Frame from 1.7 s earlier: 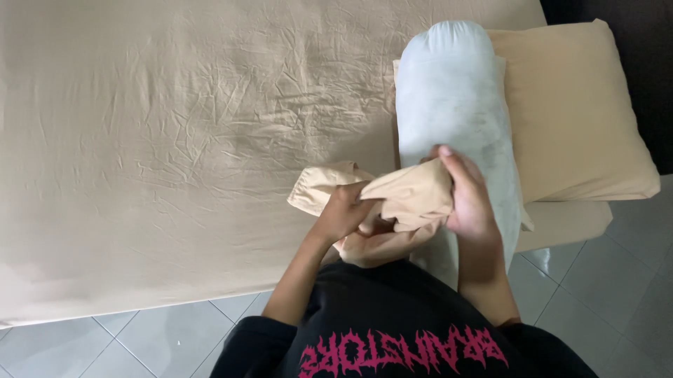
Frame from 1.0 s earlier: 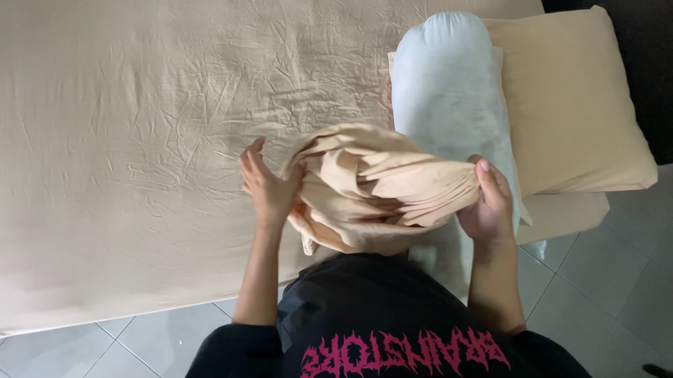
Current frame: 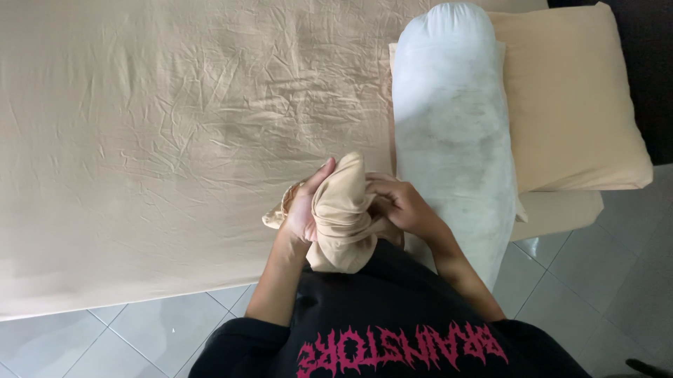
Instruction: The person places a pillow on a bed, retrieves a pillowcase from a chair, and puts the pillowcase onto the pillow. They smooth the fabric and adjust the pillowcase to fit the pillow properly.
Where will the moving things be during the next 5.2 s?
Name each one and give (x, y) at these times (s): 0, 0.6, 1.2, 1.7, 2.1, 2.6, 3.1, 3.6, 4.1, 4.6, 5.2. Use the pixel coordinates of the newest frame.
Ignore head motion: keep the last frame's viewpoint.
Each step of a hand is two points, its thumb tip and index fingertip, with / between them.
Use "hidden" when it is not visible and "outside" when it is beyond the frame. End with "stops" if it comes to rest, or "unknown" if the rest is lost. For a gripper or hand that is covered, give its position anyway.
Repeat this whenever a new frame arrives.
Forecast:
beige bolster pillowcase: (341, 215) (391, 194) (354, 195) (385, 195) (362, 195) (355, 180) (372, 193) (373, 171) (377, 191) (353, 205) (345, 196)
left hand: (325, 165)/(351, 175) (382, 219)/(373, 201) (337, 164)/(349, 165) (310, 172)/(308, 162) (332, 175)/(354, 182) (292, 153)/(256, 130) (360, 164)/(369, 191) (302, 138)/(295, 134) (390, 196)/(383, 188) (342, 169)/(344, 162) (309, 167)/(313, 145)
right hand: (368, 198)/(359, 194) (425, 150)/(415, 170) (406, 182)/(416, 156) (468, 141)/(454, 156) (382, 192)/(393, 185) (451, 141)/(443, 164) (387, 179)/(400, 147) (449, 152)/(441, 146) (417, 174)/(393, 146) (381, 178)/(375, 171) (381, 156)/(371, 151)

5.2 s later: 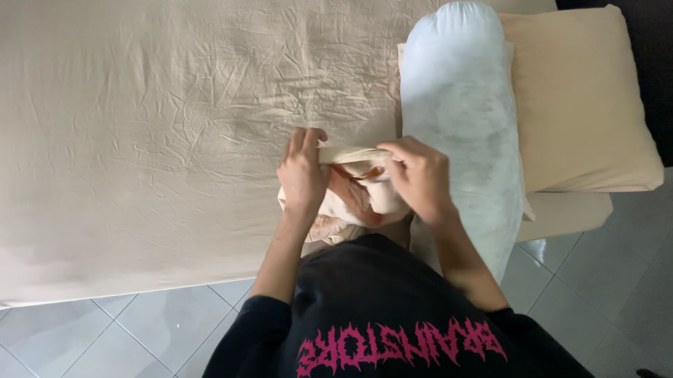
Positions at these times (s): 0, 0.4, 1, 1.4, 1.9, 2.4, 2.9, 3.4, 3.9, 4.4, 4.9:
beige bolster pillowcase: (353, 193) (359, 180) (364, 173) (346, 210) (330, 234) (275, 69) (304, 123) (296, 120) (291, 78) (292, 77) (294, 85)
white bolster pillow: (465, 145) (465, 145) (465, 145) (465, 145) (465, 145) (465, 145) (465, 145) (394, 105) (374, 178) (361, 164) (374, 180)
left hand: (318, 163)/(322, 141) (288, 155)/(291, 146) (290, 152)/(283, 135) (299, 228)/(294, 238) (321, 248)/(306, 250) (252, 138)/(242, 121) (340, 204)/(338, 184) (323, 157)/(323, 158) (322, 117)/(325, 113) (329, 129)/(332, 125) (324, 150)/(331, 143)
right hand: (390, 154)/(381, 149) (495, 150)/(480, 137) (480, 140)/(494, 129) (419, 225)/(425, 215) (357, 254)/(363, 231) (357, 107)/(353, 96) (384, 122)/(437, 99) (394, 173)/(399, 174) (354, 229)/(365, 221) (336, 164)/(361, 138) (347, 148)/(355, 106)

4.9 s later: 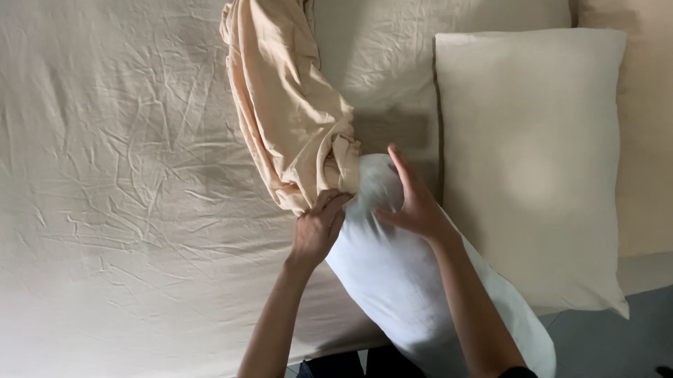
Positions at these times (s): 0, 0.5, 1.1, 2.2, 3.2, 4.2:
beige bolster pillowcase: (289, 103) (296, 109) (304, 129) (305, 150) (306, 178) (334, 189)
white bolster pillow: (423, 281) (404, 281) (413, 301) (415, 295) (414, 298) (412, 311)
left hand: (339, 211)/(350, 199) (300, 188)/(299, 176) (334, 233)/(318, 237) (339, 238)/(343, 220) (346, 290)/(339, 273) (388, 308)/(330, 263)
right hand: (376, 214)/(391, 147) (411, 167)/(398, 153) (430, 199)/(425, 204) (349, 247)/(370, 191) (405, 227)/(418, 204) (409, 276)/(423, 276)

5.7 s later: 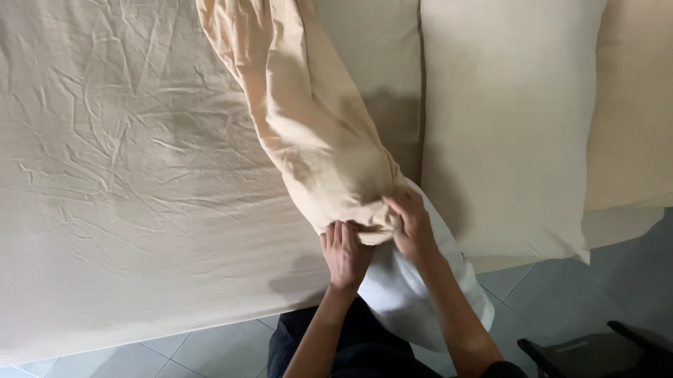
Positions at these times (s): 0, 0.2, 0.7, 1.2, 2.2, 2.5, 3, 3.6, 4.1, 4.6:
beige bolster pillowcase: (313, 121) (333, 113) (327, 104) (244, 89) (294, 89) (323, 112) (323, 105) (320, 110) (277, 92) (286, 110)
white bolster pillow: (391, 247) (387, 243) (387, 235) (353, 241) (370, 231) (371, 235) (382, 235) (372, 236) (338, 214) (346, 244)
left hand: (375, 232)/(357, 230) (373, 233)/(366, 224) (331, 207)/(327, 208) (326, 206)/(265, 198) (348, 219)/(332, 205) (312, 192)/(295, 178) (334, 218)/(318, 207) (360, 241)/(300, 188) (326, 202)/(258, 181) (312, 208)/(256, 193)
right hand: (394, 217)/(382, 205) (393, 258)/(405, 231) (373, 210)/(401, 196) (323, 181)/(335, 173) (357, 189)/(341, 167) (365, 238)/(369, 239) (357, 212)/(361, 212) (410, 255)/(416, 250) (329, 235)/(323, 227) (358, 185)/(363, 193)

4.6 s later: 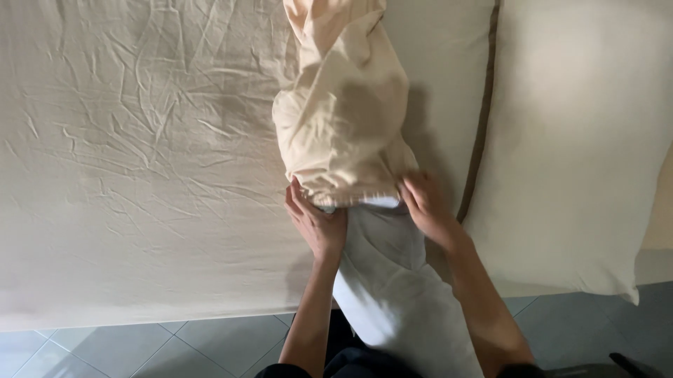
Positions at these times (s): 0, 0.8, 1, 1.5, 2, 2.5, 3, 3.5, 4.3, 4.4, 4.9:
beige bolster pillowcase: (341, 103) (408, 123) (428, 111) (417, 133) (416, 139) (389, 134) (396, 154) (394, 159) (381, 117) (388, 96) (349, 62)
white bolster pillow: (381, 242) (415, 237) (451, 225) (446, 245) (458, 252) (440, 251) (426, 262) (429, 267) (415, 244) (406, 226) (397, 205)
left hand: (348, 202)/(297, 181) (402, 231)/(363, 191) (432, 226)/(425, 215) (381, 154)/(375, 147) (381, 189)/(385, 190) (374, 214)/(377, 218) (350, 165)/(356, 165) (347, 201)/(347, 189) (364, 225)/(347, 190) (386, 224)/(348, 161) (373, 188)/(330, 150)
right hand: (401, 186)/(404, 195) (454, 244)/(446, 251) (492, 218)/(508, 179) (446, 227)/(448, 222) (429, 202)/(424, 196) (448, 197)/(457, 166) (468, 228)/(464, 230) (451, 259)/(458, 252) (467, 274)/(470, 307) (434, 291)/(429, 294) (415, 145)/(409, 109)

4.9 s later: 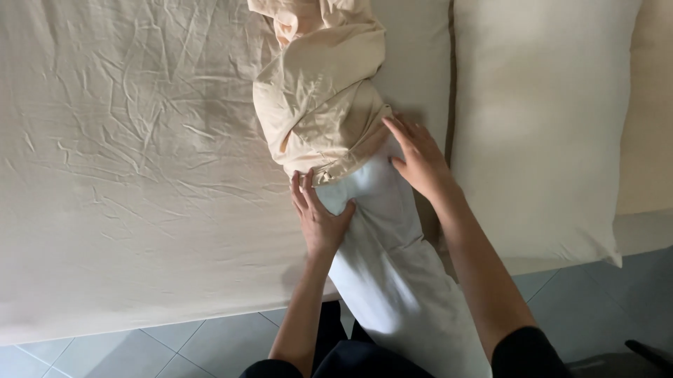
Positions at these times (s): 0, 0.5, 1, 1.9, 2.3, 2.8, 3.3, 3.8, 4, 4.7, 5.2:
beige bolster pillowcase: (321, 89) (333, 127) (314, 106) (340, 105) (349, 126) (345, 125) (356, 105) (366, 130) (373, 121) (392, 114) (330, 130)
white bolster pillow: (379, 218) (362, 246) (371, 220) (383, 215) (378, 222) (385, 231) (407, 211) (412, 223) (418, 221) (434, 208) (397, 207)
left hand: (356, 204)/(312, 171) (306, 221)/(302, 216) (344, 217)/(334, 221) (292, 174)/(305, 174) (285, 174)/(303, 163) (320, 202)/(334, 201) (379, 220)/(384, 200) (356, 216)/(339, 191) (364, 209)/(352, 190) (370, 230)/(362, 223) (377, 256)/(345, 238)
right hand: (391, 160)/(381, 127) (379, 250)/(391, 250) (435, 125)/(430, 119) (285, 180)/(277, 163) (407, 235)/(404, 228) (421, 288)/(442, 288) (415, 224)/(421, 187) (384, 240)/(395, 235) (373, 281)/(411, 242) (475, 202)/(487, 197) (380, 209)/(393, 210)

